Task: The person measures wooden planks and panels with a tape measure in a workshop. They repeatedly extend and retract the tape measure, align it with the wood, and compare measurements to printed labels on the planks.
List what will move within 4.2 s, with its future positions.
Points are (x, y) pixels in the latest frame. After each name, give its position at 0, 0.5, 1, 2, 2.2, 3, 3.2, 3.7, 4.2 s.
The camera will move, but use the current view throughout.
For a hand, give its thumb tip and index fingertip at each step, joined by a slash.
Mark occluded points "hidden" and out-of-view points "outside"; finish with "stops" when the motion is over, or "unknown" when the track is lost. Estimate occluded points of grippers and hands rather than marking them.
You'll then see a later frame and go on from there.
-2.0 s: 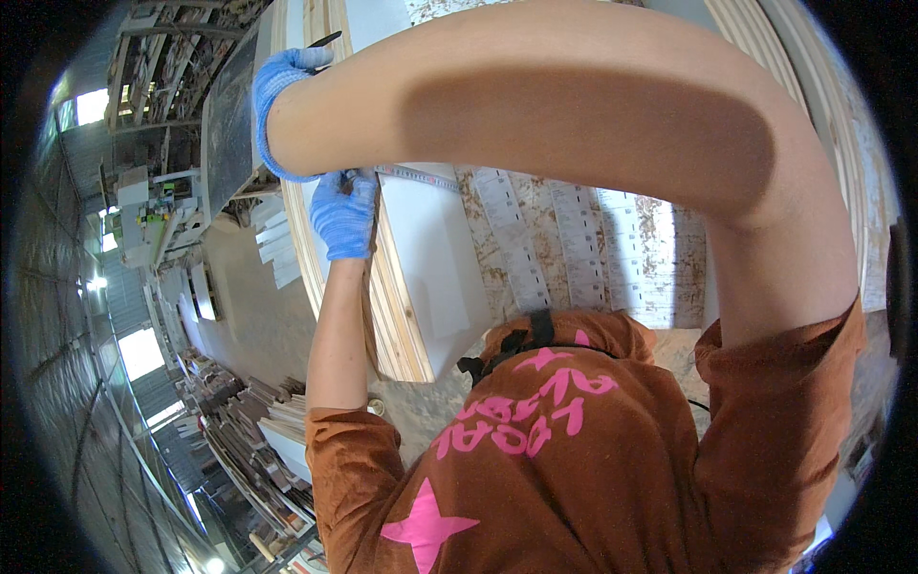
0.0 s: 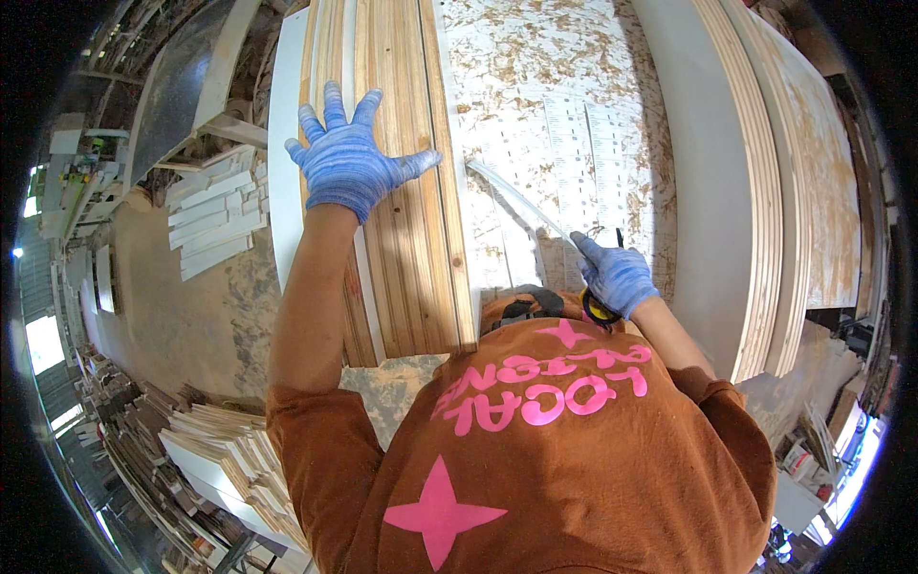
yellow and black tape measure: (598, 307) (579, 283) (573, 272) (569, 234) (554, 213) (494, 74) (516, 94) (565, 145) (608, 262)
left hand: (430, 164)/(370, 93) (427, 164)/(371, 95) (413, 153)/(364, 94) (469, 326)/(370, 341) (467, 324)/(369, 335) (461, 333)/(367, 341) unknown
right hand: (587, 262)/(578, 237) (564, 244)/(550, 218) (554, 232)/(544, 205) (544, 191)/(533, 174) (525, 172)/(510, 158) (507, 121)/(508, 123) (478, 138)/(478, 136) (539, 117)/(535, 116) (601, 224)/(583, 216)

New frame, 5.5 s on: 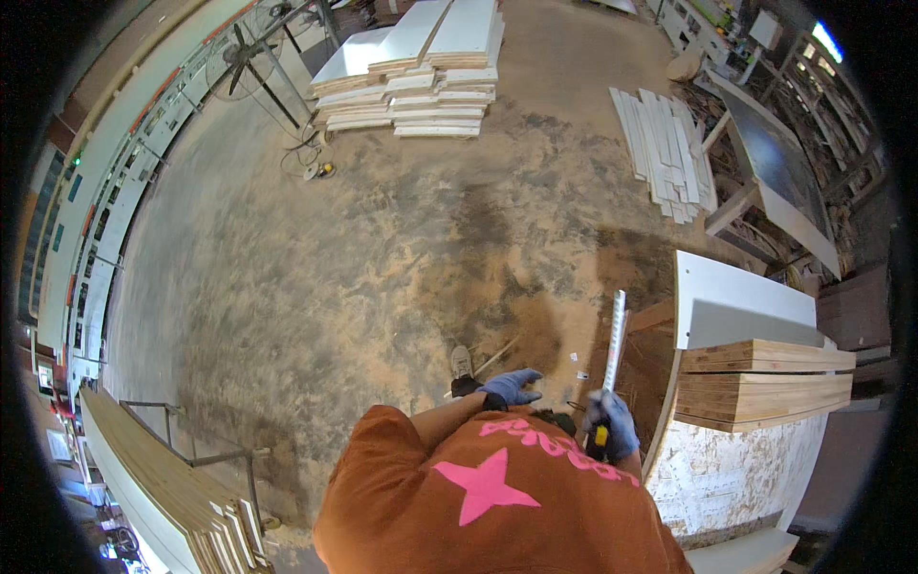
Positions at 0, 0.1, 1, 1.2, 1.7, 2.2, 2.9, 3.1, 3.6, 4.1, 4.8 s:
yellow and black tape measure: (598, 438) (572, 413) (550, 217) (575, 183) (521, 119) (511, 97) (503, 103) (503, 104) (506, 109) (506, 109) (501, 126)
left hand: (538, 393)/(539, 374) (516, 373)/(517, 358) (395, 190)/(406, 192) (401, 173)/(410, 177) (410, 191)/(409, 198) unknown
right hand: (608, 395)/(590, 400) (573, 367)/(557, 378) (521, 207)/(524, 219) (545, 174)/(551, 184) (506, 107)/(510, 113) (493, 89)/(500, 94) (493, 91)/(501, 97) (493, 92)/(501, 97) (494, 97)/(501, 102) (495, 97)/(501, 101) (487, 115)/(489, 122)

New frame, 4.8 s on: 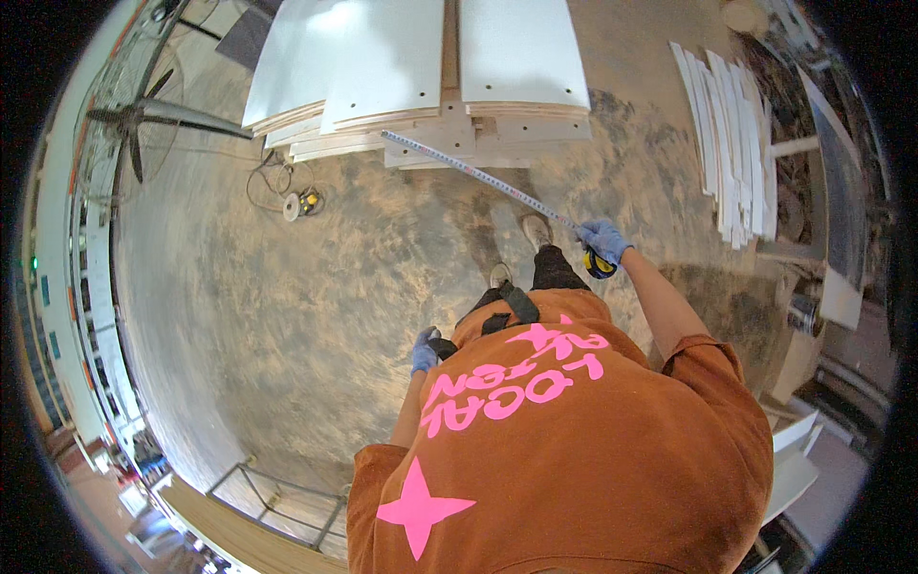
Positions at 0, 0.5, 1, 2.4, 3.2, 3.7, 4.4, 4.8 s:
yellow and black tape measure: (597, 263) (619, 346) (631, 416) (562, 506) (596, 548) (618, 553) (626, 538) (631, 533)
left hand: (432, 331)/(434, 327) (452, 299)/(451, 293) (549, 281)/(548, 279) (637, 452)/(638, 447) (654, 468)/(653, 464) (649, 461)/(654, 455) (697, 465)/(693, 461) (692, 456)/(689, 446)
right hand: (574, 231)/(575, 239) (619, 310)/(613, 316) (657, 393)/(644, 393) (572, 517)/(569, 508) (605, 553)/(601, 545) (637, 546)/(626, 543) (650, 528)/(637, 526) (654, 522)/(642, 520)

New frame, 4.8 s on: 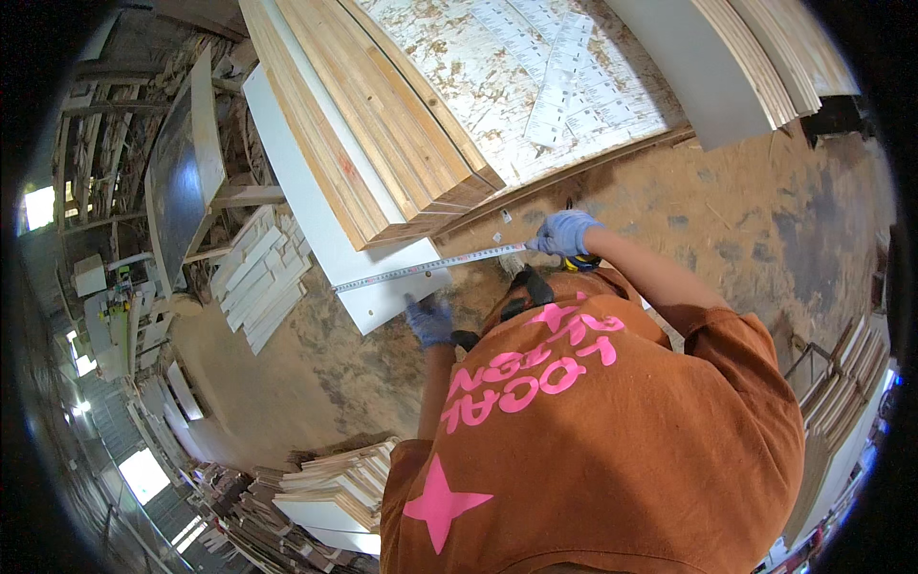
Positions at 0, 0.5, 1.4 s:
yellow and black tape measure: (579, 260) (581, 226) (580, 204)
left hand: (407, 296)/(410, 292) (355, 295)/(339, 299) (361, 309)/(354, 308)
right hand: (529, 246)/(552, 247) (526, 219)/(546, 211) (528, 204)/(545, 193)

